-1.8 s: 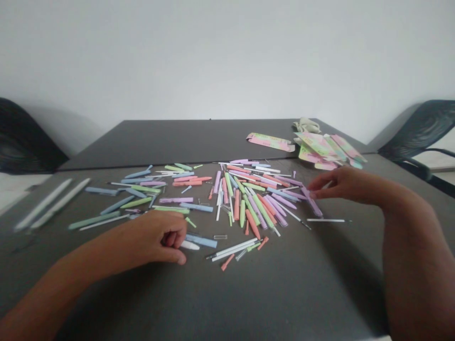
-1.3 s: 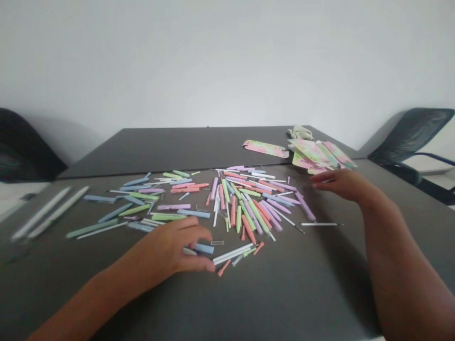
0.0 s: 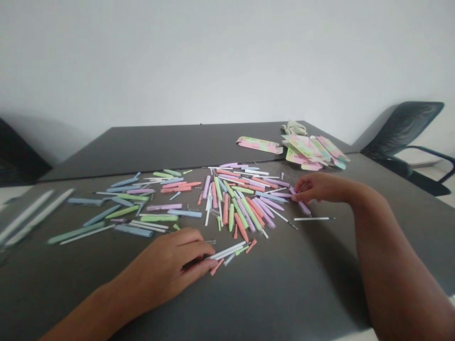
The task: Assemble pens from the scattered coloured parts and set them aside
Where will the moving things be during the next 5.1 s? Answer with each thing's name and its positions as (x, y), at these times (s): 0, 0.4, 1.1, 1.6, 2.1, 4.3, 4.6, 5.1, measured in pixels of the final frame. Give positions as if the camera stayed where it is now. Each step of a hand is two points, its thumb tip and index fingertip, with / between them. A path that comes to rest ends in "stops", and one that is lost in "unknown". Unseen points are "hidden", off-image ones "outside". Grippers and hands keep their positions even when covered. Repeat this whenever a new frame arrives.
purple pen barrel: (300, 202) (301, 193) (186, 236) (197, 230) (166, 206) (142, 293) (156, 271) (161, 240)
white ink refill: (314, 219) (314, 219) (314, 219) (314, 219) (314, 219) (294, 200) (269, 205) (246, 204)
left hand: (211, 261)/(214, 264) (207, 253)/(209, 256) (214, 242)/(214, 242) (204, 236)/(209, 236) (189, 215)/(193, 222) (192, 301)/(207, 279) (201, 267)/(204, 259) (195, 242)/(203, 242)
right hand: (293, 202)/(295, 198) (295, 190)/(297, 190) (207, 247)/(202, 234) (307, 206)/(303, 204) (315, 221)/(300, 218) (282, 195)/(280, 183) (252, 184)/(250, 188) (230, 202)/(221, 189)

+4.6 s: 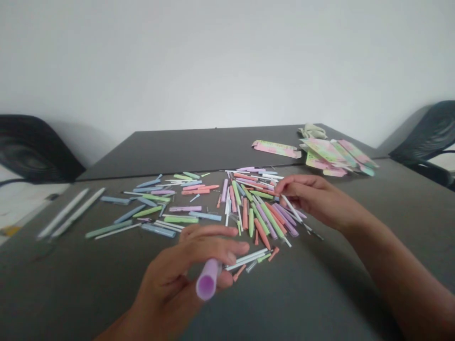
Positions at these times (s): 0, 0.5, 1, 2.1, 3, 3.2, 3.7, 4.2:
purple pen barrel: (209, 278) (204, 244) (236, 255) (239, 262) (242, 260) (241, 255) (219, 225) (216, 222)
white ink refill: (296, 213) (272, 211) (306, 178) (279, 232) (263, 233) (257, 223) (218, 189) (213, 187)
left hand: (234, 274)/(239, 266) (223, 247)/(232, 248) (243, 267)/(248, 260) (246, 275)/(249, 274) (247, 280)/(251, 278) (245, 274)/(253, 271) (229, 243)/(242, 242) (225, 239)/(239, 235)
right hand: (276, 190)/(272, 194) (255, 207)/(243, 194) (296, 183)/(277, 213) (246, 258)/(237, 274) (239, 279)/(208, 235) (240, 281)/(220, 213) (300, 211)/(302, 213) (299, 211)/(299, 213)

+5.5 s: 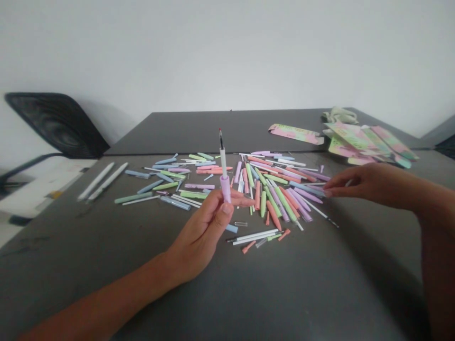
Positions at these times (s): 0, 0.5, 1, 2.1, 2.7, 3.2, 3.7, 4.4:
purple pen barrel: (226, 191) (216, 186) (219, 186) (226, 188) (230, 190) (233, 193) (235, 194) (237, 196)
white ink refill: (223, 161) (205, 152) (213, 154) (220, 155) (227, 158) (235, 163) (240, 165) (242, 167)
purple pen grip section: hidden hidden (301, 201) (310, 176) (323, 200) (331, 206) (317, 207) (315, 205)
left hand: (232, 203)/(249, 202) (222, 196)/(235, 193) (225, 197)/(242, 198) (231, 199)/(242, 204) (233, 202)/(244, 201) (235, 204)/(247, 203) (237, 206)/(247, 206) (238, 207)/(248, 209)
right hand: (327, 194)/(325, 193) (315, 194)/(315, 192) (305, 197)/(307, 198) (307, 175)/(307, 189) (328, 200)/(326, 202) (330, 210)/(328, 210) (321, 209)/(327, 208) (292, 181)/(292, 183)

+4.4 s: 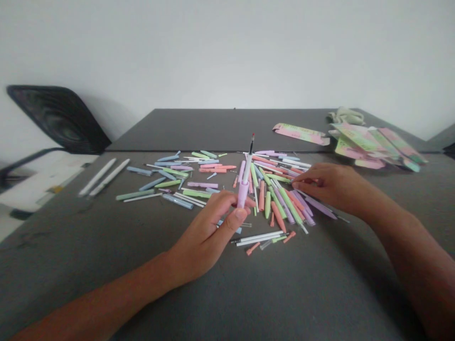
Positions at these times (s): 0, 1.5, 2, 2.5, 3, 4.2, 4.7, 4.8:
purple pen barrel: (242, 196) (245, 200) (248, 205) (256, 221) (259, 226) (262, 230) stops
white ink refill: (248, 167) (256, 169) (262, 178) (280, 199) (286, 207) (294, 215) (299, 221) (299, 221)
small metal spring: hidden hidden hidden (304, 178) (319, 184) (329, 195) (326, 206) (322, 209)
left hand: (244, 208)/(253, 210) (246, 212)/(253, 214) (249, 216)/(256, 216) (256, 232)/(263, 236) (256, 238)/(261, 243) (258, 241)/(259, 253) (259, 246)/(264, 251) (259, 247)/(263, 252)
right hand: (297, 182)/(296, 184) (291, 180)/(291, 181) (291, 164)/(290, 173) (305, 190)/(302, 188) (327, 184)/(320, 177) (333, 198)/(319, 178) (325, 209)/(312, 195) (326, 211)/(317, 194)

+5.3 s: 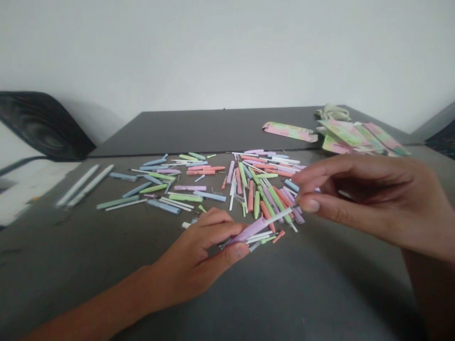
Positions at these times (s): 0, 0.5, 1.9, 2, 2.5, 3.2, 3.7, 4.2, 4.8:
purple pen barrel: (248, 232) (238, 212) (233, 210) (235, 210) (252, 235) (254, 244) (254, 244) (252, 238) (247, 230)
white ink refill: (279, 216) (251, 186) (226, 179) (229, 180) (262, 203) (268, 213) (267, 213) (262, 210) hidden
small metal spring: (296, 207) (259, 167) (221, 157) (225, 158) (269, 182) (276, 193) (277, 192) hidden hidden
green pen grip section: (267, 175) (267, 175) (264, 171) (267, 163) (270, 163) (289, 162) (293, 160) (275, 174) (260, 190)
left hand: (246, 245)/(249, 252) (239, 226)/(243, 231) (236, 221)/(248, 213) (237, 223)/(250, 217) (252, 252)/(258, 255) (254, 262)/(259, 266) (254, 260)/(259, 266) (252, 257)/(256, 263) (247, 249)/(252, 256)
right hand: (299, 208)/(292, 184) (300, 184)/(303, 182) (270, 174)/(269, 173) (270, 169)/(270, 169) (279, 163)/(275, 165) (290, 159)/(289, 182) (293, 156)/(279, 174) (276, 178)/(264, 189) (260, 195)/(254, 210)

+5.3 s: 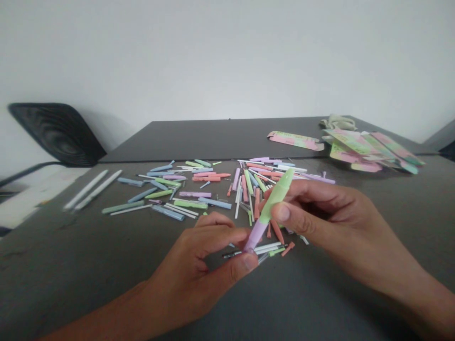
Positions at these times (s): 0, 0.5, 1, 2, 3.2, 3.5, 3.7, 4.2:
purple pen barrel: (254, 238) (257, 253) (262, 252) (266, 263) (264, 259) (263, 255) (267, 265) (263, 261)
green pen grip section: (277, 195) (281, 211) (275, 211) (269, 217) (270, 201) (269, 206) (277, 212) (271, 212)
left hand: (254, 257)/(262, 262) (257, 267)/(258, 278) (263, 269)/(263, 286) (266, 273)/(278, 291) (267, 271)/(278, 296) (262, 268)/(274, 291) (266, 274)/(277, 301) (263, 272)/(273, 296)
right hand: (266, 209)/(264, 223) (249, 244)/(268, 226) (276, 262)/(255, 202) (260, 220)/(245, 227) (279, 195)/(234, 197) (258, 215)/(248, 225) (310, 188)/(247, 197) (270, 209)/(246, 228)

